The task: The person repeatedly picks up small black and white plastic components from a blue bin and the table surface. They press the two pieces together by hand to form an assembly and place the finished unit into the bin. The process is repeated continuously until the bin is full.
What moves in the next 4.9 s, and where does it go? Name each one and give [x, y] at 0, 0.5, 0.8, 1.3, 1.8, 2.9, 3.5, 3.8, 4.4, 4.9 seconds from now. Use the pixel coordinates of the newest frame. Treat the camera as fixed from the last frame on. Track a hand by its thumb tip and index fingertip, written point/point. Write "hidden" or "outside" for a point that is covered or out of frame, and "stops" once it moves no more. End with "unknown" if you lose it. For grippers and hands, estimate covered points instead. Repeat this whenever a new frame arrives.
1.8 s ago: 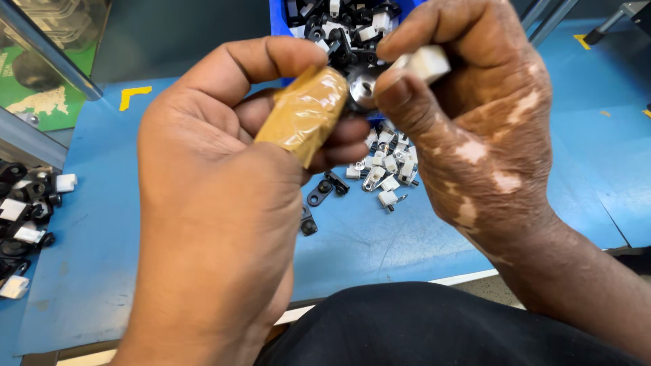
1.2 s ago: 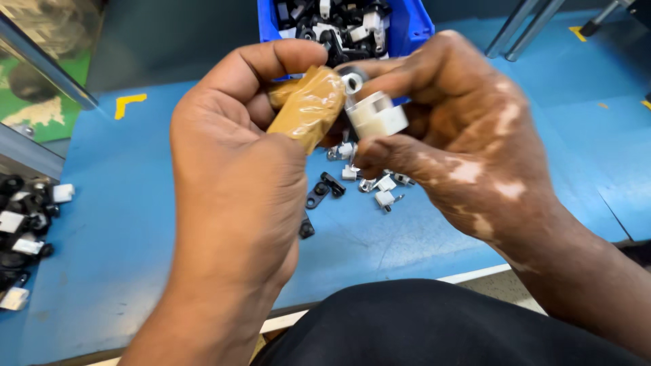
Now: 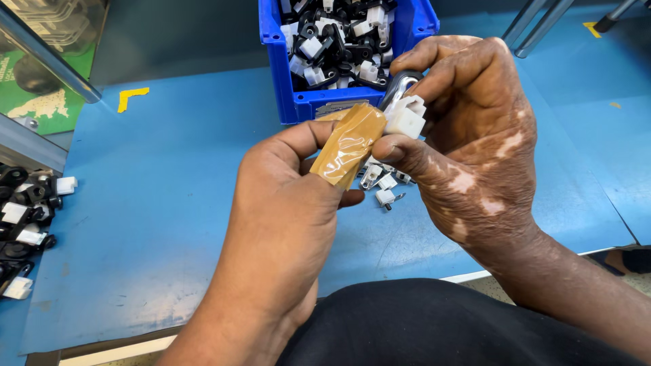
black and white clip assembly: [403, 108] [375, 134] [357, 146] [364, 134] [333, 45] hidden hidden hidden hidden hidden
white connector with metal tab: hidden hidden hidden hidden [368, 202] [396, 185] [394, 140] [390, 109] [404, 99] [443, 72]
black oval plastic piece: hidden hidden hidden hidden [280, 213] [346, 207] [357, 143] [386, 150] [382, 142] [383, 113]
left hand: [354, 158]/[369, 150] [359, 162]/[380, 167] [326, 197]/[351, 178] [340, 161]/[342, 139] [294, 226]/[280, 200] [335, 197]/[349, 189] [339, 163]/[365, 151] [374, 128]/[376, 100] [361, 129]/[365, 75] [378, 89]/[364, 66]
right hand: [381, 158]/[426, 103] [363, 164]/[393, 117] [341, 171]/[371, 129] [350, 169]/[382, 127] [367, 116]/[392, 60] [407, 175]/[400, 176] [409, 157]/[410, 122] [396, 126]/[388, 100] [405, 124]/[423, 85] [407, 95]/[423, 64]

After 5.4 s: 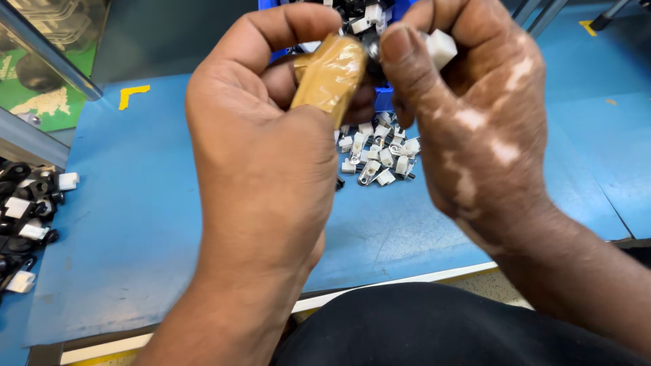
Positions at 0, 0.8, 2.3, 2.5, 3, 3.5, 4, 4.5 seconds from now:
white connector with metal tab: [435, 49] [393, 95] hidden hidden hidden hidden hidden hidden
black oval plastic piece: [374, 61] [394, 56] hidden hidden hidden hidden hidden hidden
white connector with metal tab: hidden hidden [347, 134] [356, 117] [363, 84] [375, 69] [384, 59] [370, 59]
black oval plastic piece: [298, 215] [298, 215] [322, 137] [348, 138] [354, 107] [355, 70] [358, 41] [341, 97]
left hand: [341, 75]/[328, 52] [343, 126]/[332, 74] [310, 154]/[334, 152] [334, 133]/[342, 112] [339, 105]/[340, 75] [355, 93]/[359, 32] [343, 96]/[334, 58] [346, 39]/outside
right hand: [403, 45]/[402, 53] [350, 128]/[403, 69] [354, 143]/[346, 122] [360, 124]/[351, 107] [362, 98]/[365, 70] [360, 80]/[359, 53] [372, 94]/[400, 37] [356, 87]/[394, 36]

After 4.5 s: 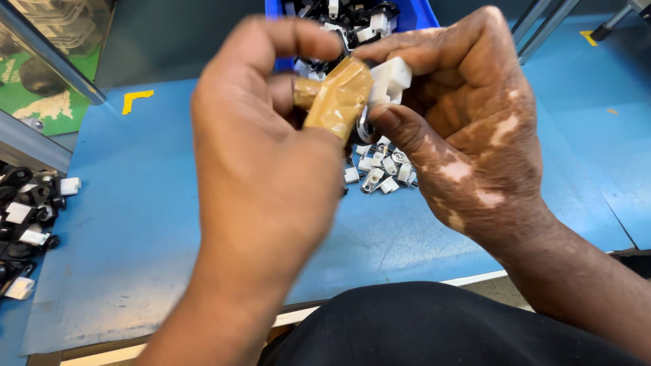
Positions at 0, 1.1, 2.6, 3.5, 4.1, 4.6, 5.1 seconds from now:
white connector with metal tab: [388, 82] [440, 68] [440, 131] hidden hidden hidden hidden
black oval plastic piece: [362, 124] hidden [442, 124] hidden hidden hidden hidden
white connector with metal tab: hidden hidden hidden hidden [348, 149] [381, 148] [378, 84]
black oval plastic piece: [339, 188] [339, 188] [339, 188] [335, 184] [334, 190] [354, 164] [363, 108]
left hand: [363, 62]/[354, 5] [350, 60]/[340, 28] [338, 150]/[346, 153] [347, 191]/[342, 172] [317, 186]/[331, 164] [343, 155]/[364, 152] [343, 137]/[352, 65]
right hand: [374, 110]/[410, 60] [399, 73]/[409, 59] [439, 153]/[445, 121] [376, 155]/[368, 139] [350, 160]/[350, 139] [389, 158]/[380, 135] [382, 104]/[381, 71]

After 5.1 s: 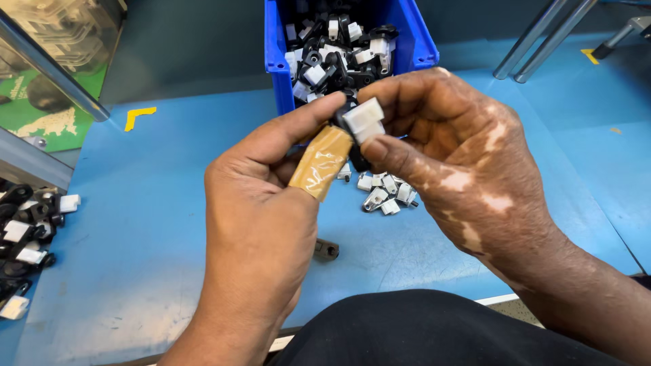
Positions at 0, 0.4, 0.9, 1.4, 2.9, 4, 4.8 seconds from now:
white connector with metal tab: [364, 120] [373, 138] [376, 114] [376, 122] [362, 134] [574, 101] [355, 119]
black oval plastic piece: [353, 137] [362, 166] [369, 161] [365, 161] [336, 121] [485, 92] [347, 106]
left hand: [330, 170]/[339, 98] [353, 153]/[353, 122] [372, 144]/[373, 85] [351, 158]/[348, 101] [296, 114]/[286, 86] [552, 55]/[530, 18] [317, 145]/[318, 124]
right hand: [368, 142]/[368, 105] [374, 153]/[372, 125] [376, 129]/[364, 105] [381, 148]/[382, 119] [324, 138]/[344, 137] [556, 132]/[627, 46] [345, 146]/[361, 83]

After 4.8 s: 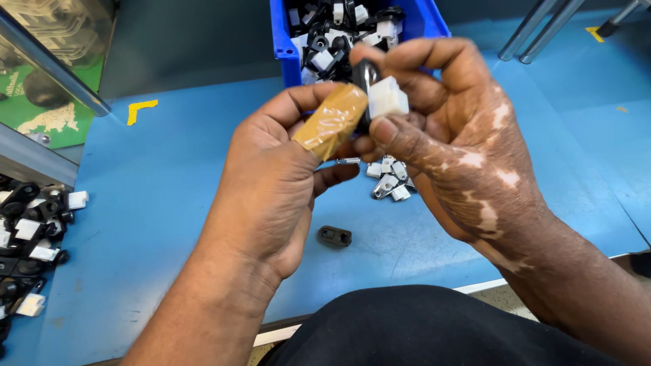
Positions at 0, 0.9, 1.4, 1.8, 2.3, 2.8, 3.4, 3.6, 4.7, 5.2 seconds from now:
white connector with metal tab: hidden [383, 193] [364, 210] [389, 153] [390, 165] [406, 174] [415, 136] [402, 142] [476, 76] [472, 100]
black oval plastic piece: [334, 237] [326, 215] [332, 227] [357, 178] [368, 178] [372, 177] [367, 171] [366, 169] [398, 66] [412, 72]
left hand: [343, 128]/[341, 107] [316, 239]/[328, 197] [321, 246]/[332, 213] [343, 183]/[352, 161] [355, 178]/[372, 161] [363, 178]/[375, 174] [371, 173]/[368, 144] [371, 142]/[370, 126] [392, 94]/[375, 63] [437, 82]/[429, 20]
right hand: [379, 126]/[391, 61] [375, 203]/[383, 181] [366, 222]/[363, 205] [390, 169]/[390, 145] [400, 178]/[395, 153] [408, 180]/[399, 154] [404, 173]/[418, 111] [403, 170]/[419, 122] [432, 78]/[437, 56] [449, 124]/[479, 72]

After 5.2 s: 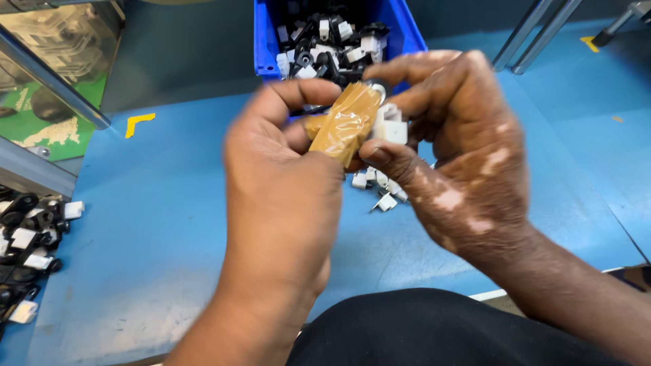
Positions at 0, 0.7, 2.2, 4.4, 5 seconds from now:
white connector with metal tab: [390, 124] [378, 145] hidden hidden hidden
black oval plastic piece: [376, 89] [365, 119] hidden hidden hidden
pile of white connectors: [380, 187] [380, 187] [470, 137] hidden [412, 109]
left hand: [364, 106]/[352, 48] [335, 167]/[327, 139] [490, 166]/[442, 131] unknown
right hand: [362, 147]/[401, 96] [340, 188]/[373, 129] [496, 184]/[505, 136] [328, 57]/outside [312, 63]/[318, 17]

